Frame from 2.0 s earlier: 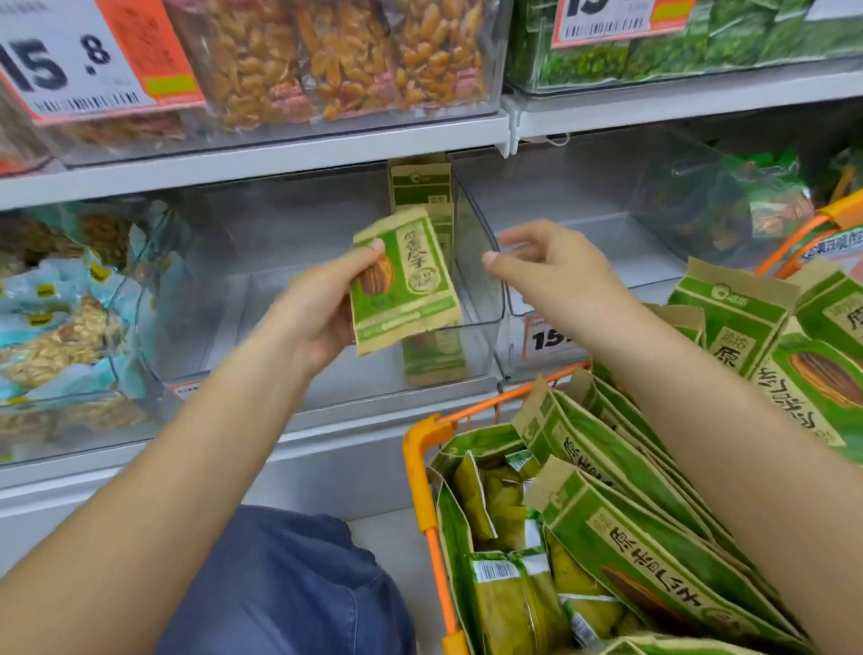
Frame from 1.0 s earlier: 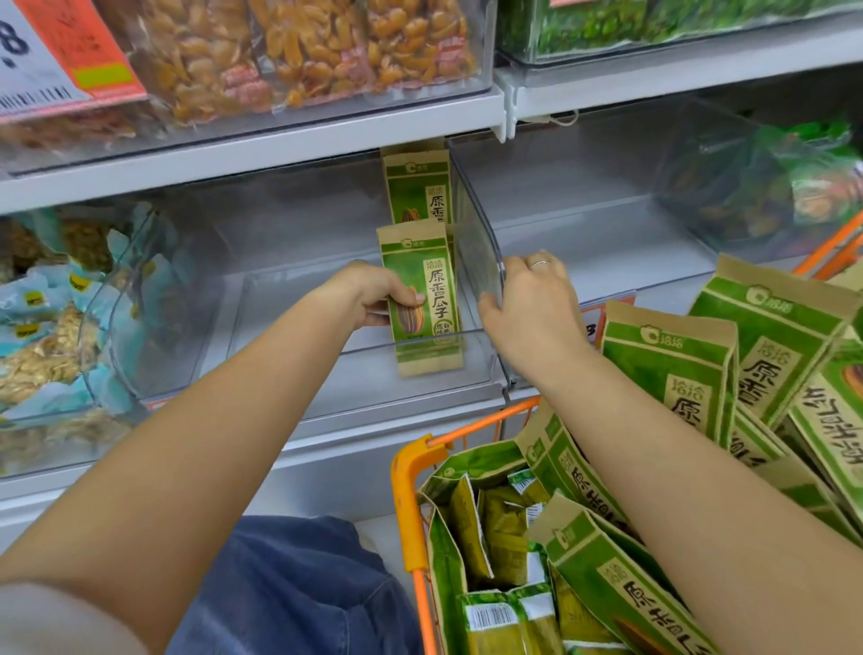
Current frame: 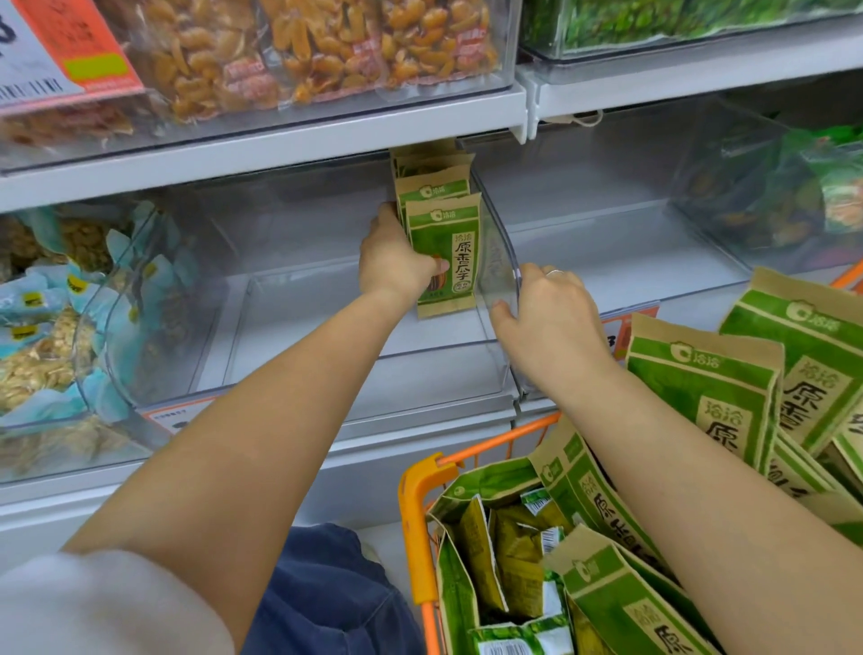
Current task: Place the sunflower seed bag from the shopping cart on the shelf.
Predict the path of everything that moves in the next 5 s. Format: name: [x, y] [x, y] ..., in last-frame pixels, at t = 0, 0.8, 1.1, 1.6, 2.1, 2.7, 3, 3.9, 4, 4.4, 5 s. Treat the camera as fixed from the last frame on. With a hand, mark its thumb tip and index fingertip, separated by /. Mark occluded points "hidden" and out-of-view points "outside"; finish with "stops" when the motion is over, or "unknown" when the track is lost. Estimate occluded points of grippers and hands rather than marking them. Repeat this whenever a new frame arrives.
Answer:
green sunflower seed bag: [445, 254] [438, 244] [438, 247] [435, 246] [398, 217] stops
green sunflower seed bag: [705, 398] [705, 398] [705, 398] [705, 398] [705, 398] [639, 283] [444, 292] [435, 263] [436, 266] [409, 375] [409, 375]
green sunflower seed bag: [587, 493] [587, 493] [587, 493] [587, 493] [587, 493] [587, 493] [587, 493] [587, 493] [587, 493] [610, 535] [560, 348]
left hand: [449, 260]/[406, 219] [453, 255]/[417, 232] [446, 230]/[383, 194] [439, 234]/[396, 209] [435, 260]/[439, 220] [560, 308]/[581, 283] [453, 246]/[465, 253] [441, 253]/[398, 239] [439, 249]/[390, 230] [408, 253]/[406, 215] [467, 243]/[508, 265]
right hand: [500, 293]/[518, 282] [500, 294]/[517, 284] [500, 293]/[518, 268] [496, 293]/[515, 252] [544, 254]/[546, 226] [647, 145]/[738, 195] [534, 147]/[538, 221] [513, 274]/[523, 317] [515, 275]/[526, 269] [507, 447]/[588, 428] [584, 208]/[625, 264]

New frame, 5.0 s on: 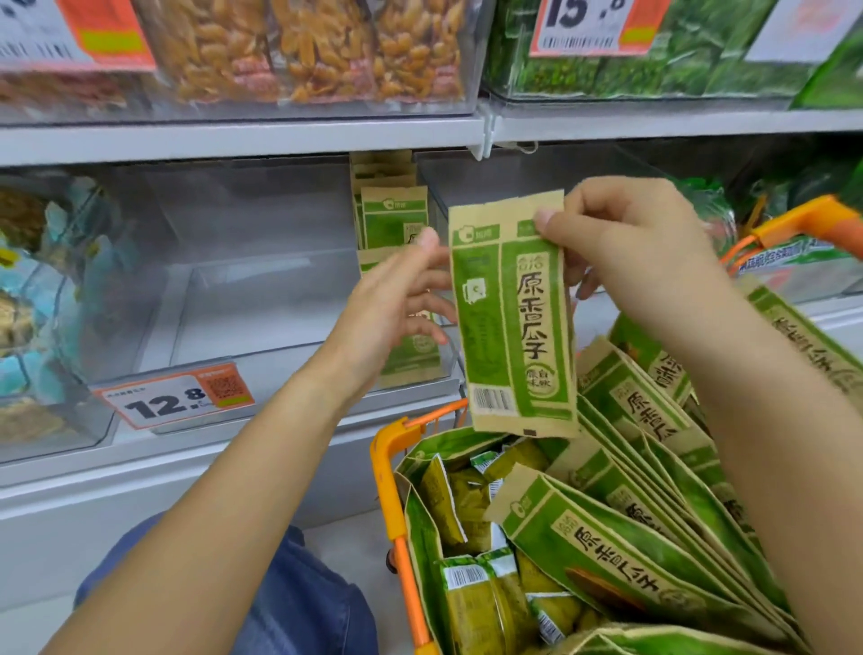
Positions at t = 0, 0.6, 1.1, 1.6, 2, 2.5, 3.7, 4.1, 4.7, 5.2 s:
green sunflower seed bag: [402, 331] [402, 331] [402, 331] [404, 264] [406, 223] [409, 193] [405, 204] stops
green sunflower seed bag: [515, 315] [364, 275] [395, 273] [408, 305] [407, 305] [406, 266] stops
left hand: [439, 235]/[468, 258] [369, 247]/[353, 236] [388, 294]/[378, 264] [409, 307]/[394, 298] [413, 320]/[391, 281] [412, 275]/[374, 237] [421, 297]/[377, 250] [404, 256]/[366, 236] [384, 265]/[356, 246] [389, 265]/[355, 255]
right hand: [532, 212]/[559, 256] [482, 230]/[481, 249] [468, 262]/[472, 295] [465, 266]/[468, 292] [466, 266]/[466, 293] [466, 265]/[463, 292] [468, 267]/[464, 286] [468, 264]/[467, 267] [493, 250]/[499, 230] [481, 285]/[485, 260]

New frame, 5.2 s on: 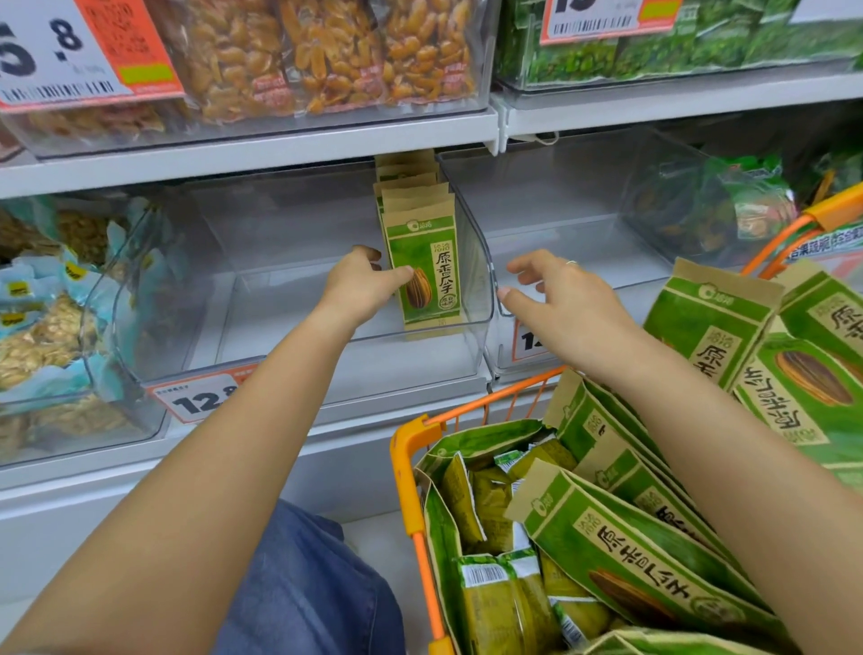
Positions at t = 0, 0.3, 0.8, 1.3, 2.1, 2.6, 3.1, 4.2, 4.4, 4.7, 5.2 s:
green sunflower seed bag: [425, 267] [415, 208] [415, 208] [415, 208] [415, 208] [415, 208] [415, 208] hidden hidden hidden hidden
green sunflower seed bag: [593, 423] [593, 423] [634, 406] [426, 283] [430, 278] [437, 299] [430, 319] [430, 319] [430, 319] [430, 319] [423, 231]
green sunflower seed bag: [708, 324] [708, 324] [708, 324] [708, 324] [708, 324] [708, 324] [708, 324] [409, 233] [434, 309] [427, 306] [440, 300]
left hand: [412, 264]/[380, 256] [398, 252]/[391, 221] [443, 288]/[455, 274] [402, 248]/[424, 263] [414, 272]/[375, 250] [427, 311]/[403, 251] [406, 242]/[384, 201] [404, 238]/[396, 217] [427, 294]/[417, 277] [429, 300]/[373, 260] [445, 323]/[429, 276]
right hand: [500, 281]/[506, 255] [556, 320]/[560, 301] [585, 323]/[603, 342] [504, 194]/[494, 229] [488, 269]/[500, 307] [488, 267]/[495, 301] [547, 247]/[550, 226] [499, 184]/[495, 220] [492, 263]/[504, 258] [494, 267]/[497, 288] [491, 262]/[487, 284]

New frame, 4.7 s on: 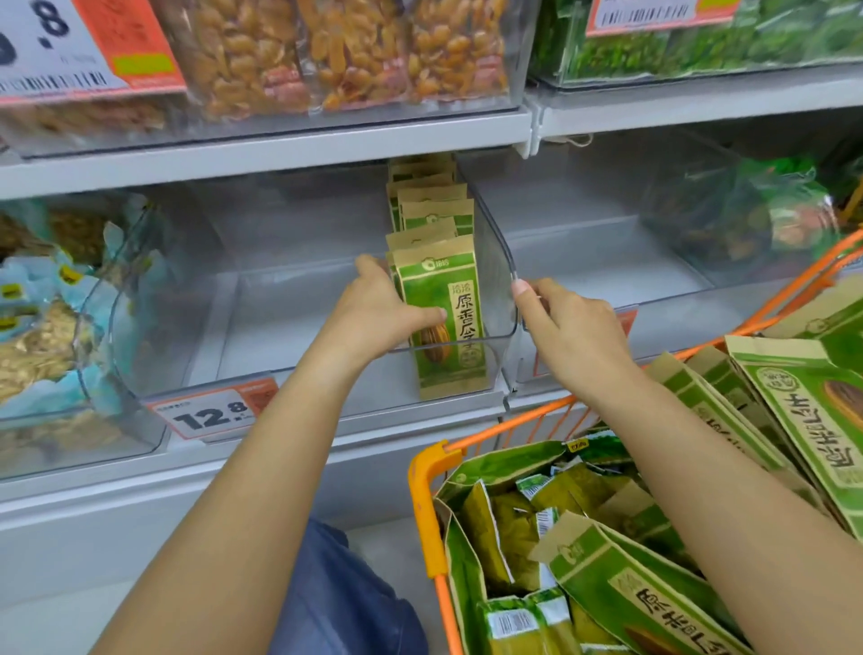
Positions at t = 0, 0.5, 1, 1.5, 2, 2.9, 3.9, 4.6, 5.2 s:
green sunflower seed bag: [421, 238] [446, 242] [447, 219] [446, 230] [440, 232] hidden hidden hidden hidden
green sunflower seed bag: [445, 317] [458, 311] [457, 300] [457, 302] [455, 317] [466, 378] [452, 239] stops
green sunflower seed bag: [641, 594] [641, 594] [641, 594] [641, 594] [641, 594] [423, 219] [460, 319] [457, 320] [464, 327]
left hand: [448, 311]/[386, 266] [464, 336]/[446, 284] [473, 326]/[427, 251] [472, 322]/[433, 241] [456, 294]/[383, 231] [429, 260]/[418, 240] [480, 327]/[450, 289] [477, 292]/[443, 268] [453, 310]/[407, 245]
right hand: [520, 279]/[520, 300] [518, 275]/[509, 296] [519, 277]/[510, 301] [518, 278]/[512, 305] [537, 301]/[546, 282] [574, 225]/[559, 253] [516, 319]/[518, 298] [518, 320]/[517, 300] [554, 310]/[552, 300]

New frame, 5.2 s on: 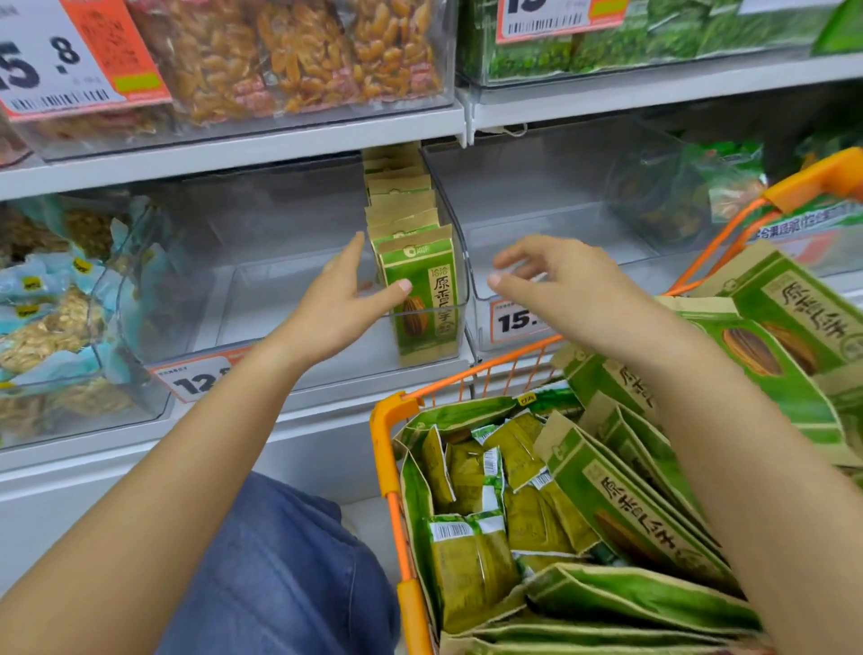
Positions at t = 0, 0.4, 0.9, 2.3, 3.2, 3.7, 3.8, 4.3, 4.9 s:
green sunflower seed bag: [422, 297] [413, 224] stops
green sunflower seed bag: [627, 502] [620, 508] [448, 268] [410, 293] [420, 294] [429, 292] stops
green sunflower seed bag: [600, 371] [600, 371] [600, 371] hidden hidden hidden hidden [627, 383] [631, 379]
left hand: [409, 281]/[371, 228] [421, 326]/[432, 284] [431, 256]/[436, 237] [380, 214]/[371, 232] [372, 214]/[425, 231] [380, 221]/[413, 240] [392, 224]/[414, 240] [452, 310]/[447, 257] [490, 320]/[514, 299]
right hand: [483, 271]/[487, 266] [537, 417]/[597, 436] [481, 188]/[482, 239] [421, 254]/[432, 248] [432, 249]/[438, 238] [439, 301]/[469, 290] [446, 312]/[471, 280] [602, 356]/[654, 358] [600, 344]/[627, 319]

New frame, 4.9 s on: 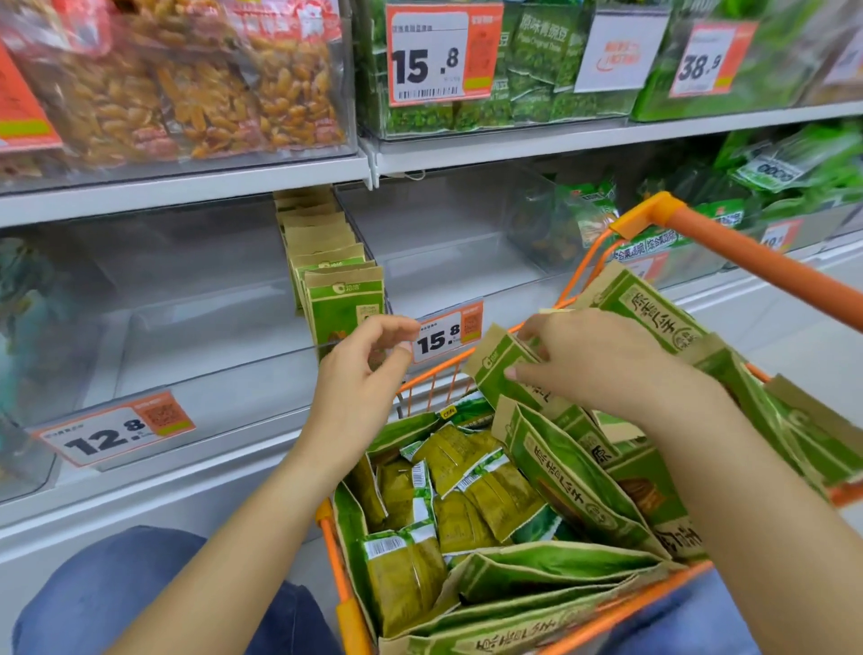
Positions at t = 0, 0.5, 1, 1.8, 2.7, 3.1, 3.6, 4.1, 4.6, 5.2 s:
green sunflower seed bag: [661, 500] [693, 499] [577, 337] [222, 301] [284, 317] [245, 245] [253, 243] [249, 242] [248, 249] [248, 249]
green sunflower seed bag: [526, 381] [544, 375] hidden hidden hidden hidden hidden hidden [516, 401] [475, 376]
left hand: [405, 342]/[424, 322] [685, 480]/[680, 454] [553, 289]/[556, 289] [197, 271]/[209, 280] [258, 292]/[266, 302] [233, 244]/[234, 235] [259, 272]/[241, 271] [229, 237]/[220, 225] [451, 440]/[464, 395] [402, 321]/[424, 337]
right hand: [499, 354]/[520, 331] [718, 481]/[741, 465] [626, 262]/[639, 231] [370, 211]/[378, 224] [401, 216]/[366, 242] [402, 215]/[364, 243] [400, 216]/[363, 244] [410, 217]/[380, 239] [476, 370]/[490, 363] [467, 335]/[462, 341]

